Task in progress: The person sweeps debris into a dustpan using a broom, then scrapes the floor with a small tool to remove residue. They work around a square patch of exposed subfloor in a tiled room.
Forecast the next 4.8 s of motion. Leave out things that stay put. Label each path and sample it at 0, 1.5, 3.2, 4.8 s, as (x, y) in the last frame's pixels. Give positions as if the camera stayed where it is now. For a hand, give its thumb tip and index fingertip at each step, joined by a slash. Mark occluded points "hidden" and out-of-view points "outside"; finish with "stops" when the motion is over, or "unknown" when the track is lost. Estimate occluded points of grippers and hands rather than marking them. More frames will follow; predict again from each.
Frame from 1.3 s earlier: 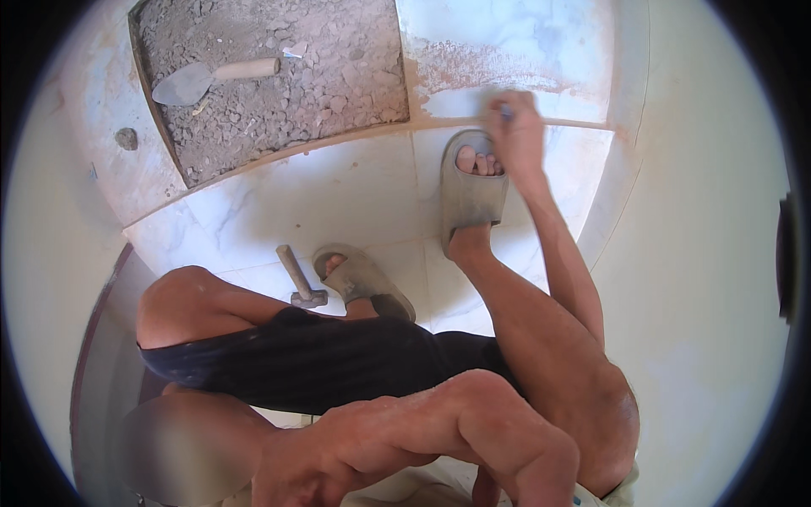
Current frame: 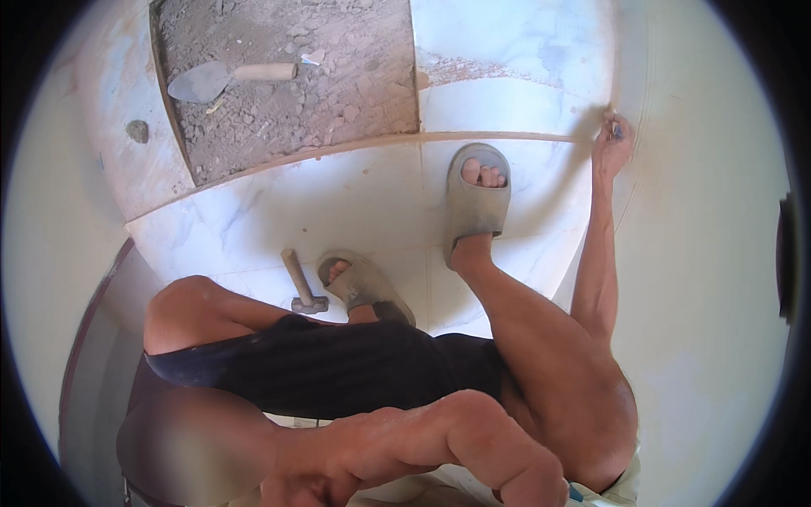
small paintbrush with blue-tipped wooden handle: (615, 125) (605, 35) hidden hidden
right hand: (604, 119)/(604, 111) (598, 36)/(600, 33) unknown

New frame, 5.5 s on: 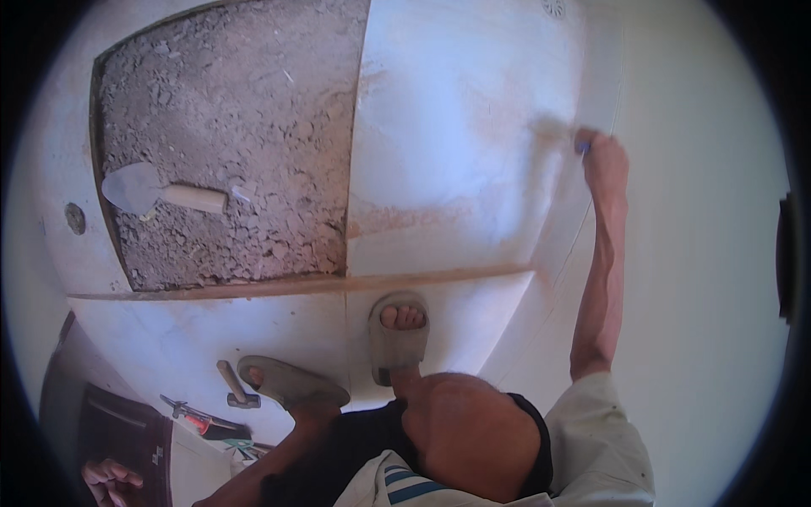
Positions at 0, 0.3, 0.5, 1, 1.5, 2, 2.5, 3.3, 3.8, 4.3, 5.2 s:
small paintbrush with blue-tipped wooden handle: (582, 142) (542, 288) (599, 217) (612, 258) (568, 243) (603, 76) (591, 4) outside outside (575, 7) (588, 49)
left hand: (113, 489)/(107, 471) (107, 481)/(103, 464) (94, 471)/(89, 452) unknown
right hand: (589, 157)/(580, 153) (552, 276)/(549, 273) (592, 236)/(590, 232) (600, 264)/(593, 258) (559, 248)/(559, 246) (588, 80)/(588, 74) outside outside outside (555, 8)/(551, 2) (578, 40)/(575, 35)

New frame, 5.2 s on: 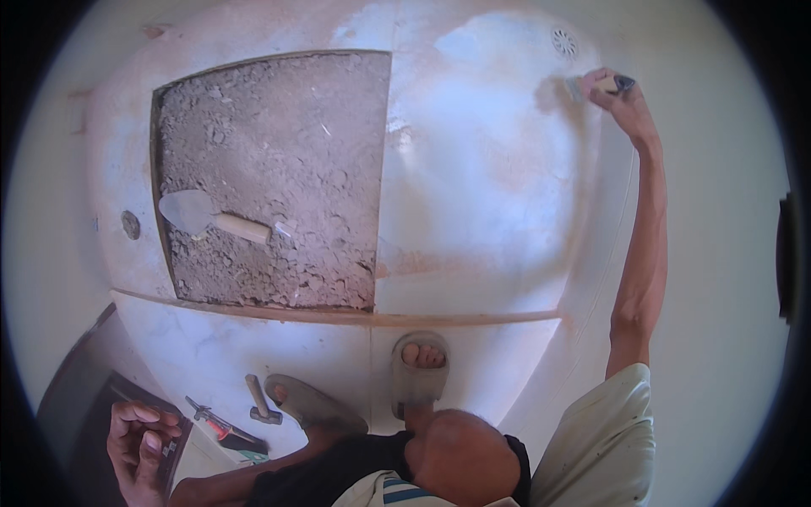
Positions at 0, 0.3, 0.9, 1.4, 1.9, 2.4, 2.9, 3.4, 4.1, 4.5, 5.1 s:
small paintbrush with blue-tipped wooden handle: (603, 85) (607, 88) (607, 109) (573, 140) (563, 172) (600, 189) (499, 219) (430, 285) (525, 279) (588, 193) (540, 260)
left hand: (155, 430)/(154, 417) (157, 436)/(155, 420) outside outside outside outside outside outside outside/(224, 496) outside/(216, 491) outside/(213, 486)
right hand: (593, 77)/(590, 72) (596, 90)/(593, 85) (593, 109)/(591, 103) (564, 135)/(565, 129) (566, 172)/(562, 164) (572, 188)/(570, 177) (499, 225)/(493, 212) (436, 287)/(427, 280) (518, 273)/(516, 264) (576, 210)/(573, 196) (543, 250)/(542, 238)

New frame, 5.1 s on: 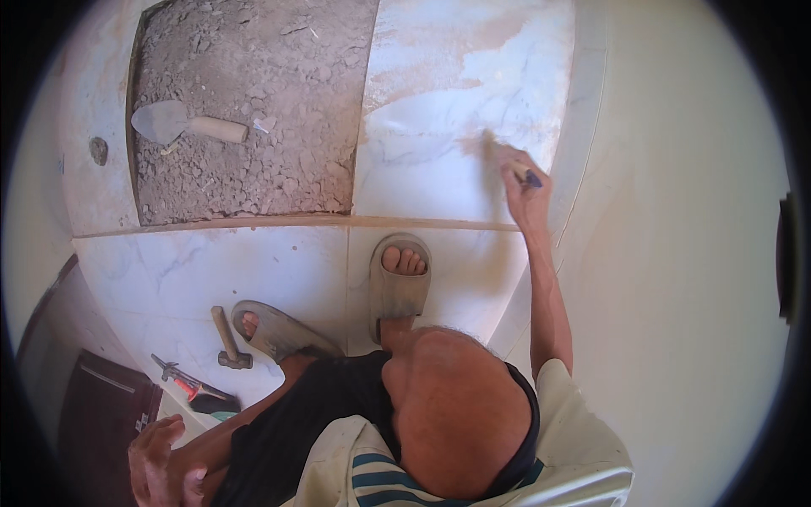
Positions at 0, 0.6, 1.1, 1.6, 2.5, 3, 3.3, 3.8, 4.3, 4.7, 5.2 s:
small paintbrush with blue-tipped wooden handle: (518, 169) (549, 157) (528, 231) (523, 229) (423, 209) (375, 201) (536, 193) (484, 159) (401, 172) (553, 124) (479, 109)
left hand: (191, 471)/(172, 426) (189, 461)/(167, 413) (183, 459)/(167, 412) (197, 463)/(172, 419) (177, 461)/(165, 421) (197, 463)/(170, 417) (181, 465)/(166, 420) (196, 472)/(172, 422) (204, 477)/(175, 421) (196, 470)/(171, 418) (198, 463)/(176, 415)
right hand: (520, 159)/(520, 147) (544, 150)/(544, 139) (523, 220)/(521, 212) (505, 223)/(505, 213) (424, 219)/(419, 208) (398, 202)/(389, 184) (526, 187)/(527, 173) (480, 163)/(481, 143) (395, 173)/(391, 154) (532, 118)/(533, 107) (455, 111)/(450, 88)

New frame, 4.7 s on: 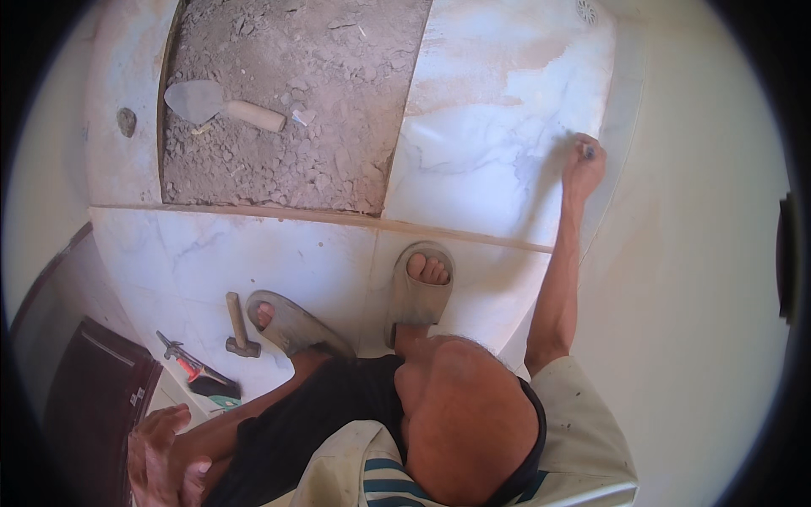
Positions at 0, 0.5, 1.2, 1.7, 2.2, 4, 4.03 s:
small paintbrush with blue-tipped wooden handle: (585, 150) (519, 129) (506, 132) (504, 88) (577, 84) (612, 52) (620, 49)
left hand: (202, 461)/(180, 406) (206, 455)/(188, 403) (210, 438)/(198, 380) (219, 439)/(209, 381) (257, 416)/(230, 367) (500, 151)/(507, 136) (499, 152)/(507, 136)
right hand: (566, 142)/(568, 131) (496, 127)/(494, 104) (499, 139)/(499, 121) (503, 95)/(502, 76) (565, 80)/(564, 67) (596, 43)/(595, 36) (605, 41)/(606, 35)

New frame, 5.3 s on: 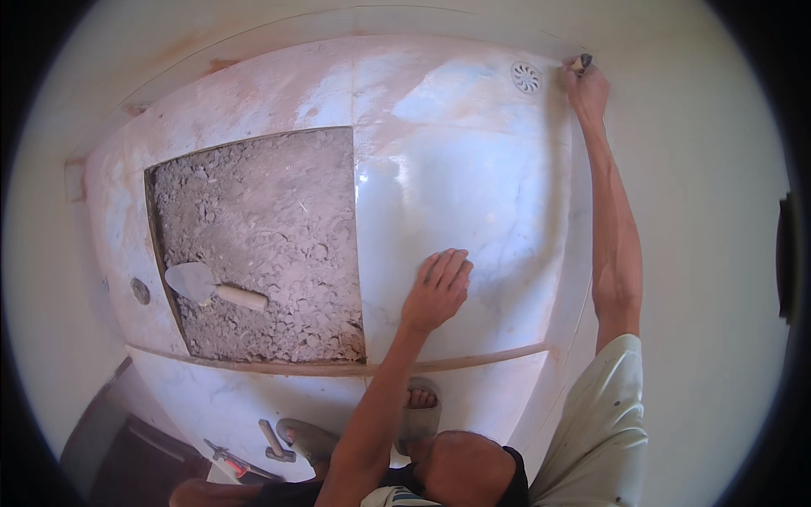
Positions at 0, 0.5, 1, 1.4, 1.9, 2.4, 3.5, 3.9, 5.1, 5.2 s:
small paintbrush with blue-tipped wooden handle: (580, 65) (576, 64) (458, 60) (412, 116) (390, 155) (440, 123) (366, 392) (372, 400) (252, 385) (219, 355)
left hand: (463, 280)/(466, 264) (463, 281)/(468, 265) (464, 281)/(468, 264) (465, 281)/(468, 263) (469, 276)/(471, 259) (305, 472)/(312, 455) outside outside outside outside
right hand: (563, 61)/(564, 58) (577, 66)/(575, 63) (458, 65)/(452, 57) (412, 117)/(403, 112) (392, 146)/(382, 140) (422, 138)/(411, 127) (364, 401)/(355, 401) (372, 398)/(360, 399) (252, 383)/(251, 381) (228, 371)/(227, 368)

